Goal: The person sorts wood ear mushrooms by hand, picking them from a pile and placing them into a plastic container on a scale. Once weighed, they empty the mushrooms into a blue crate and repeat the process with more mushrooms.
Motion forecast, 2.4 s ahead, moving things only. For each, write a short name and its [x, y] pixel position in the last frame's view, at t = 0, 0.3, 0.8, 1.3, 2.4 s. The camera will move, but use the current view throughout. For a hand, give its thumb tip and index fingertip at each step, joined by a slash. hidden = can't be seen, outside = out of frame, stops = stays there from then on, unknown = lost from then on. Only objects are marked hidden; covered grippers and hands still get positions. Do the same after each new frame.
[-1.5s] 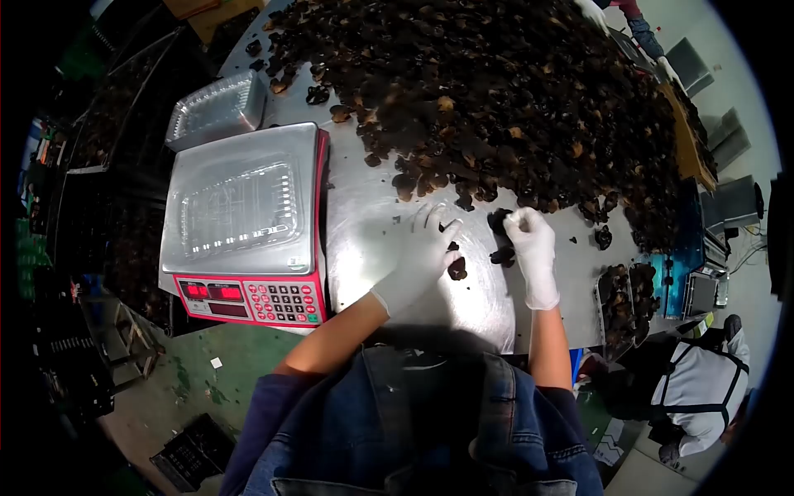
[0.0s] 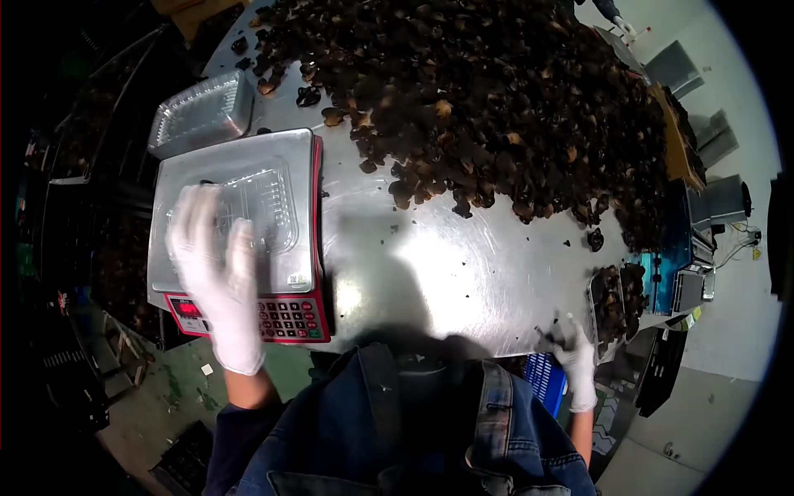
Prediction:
brown wood ear mushroom bunch: [221, 223] [198, 220] stops
small handful of wood ear mushrooms: hidden hidden [491, 270] [223, 238] [223, 238]
left hand: [254, 227]/[227, 189] [417, 263]/[412, 234] [497, 366]/[507, 360] [428, 305]/[424, 274] [502, 344]/[506, 318]
right hand: [554, 351]/[565, 323] [563, 400]/[575, 369] [473, 253]/[461, 228] [329, 130]/[339, 92] [529, 249]/[550, 218]

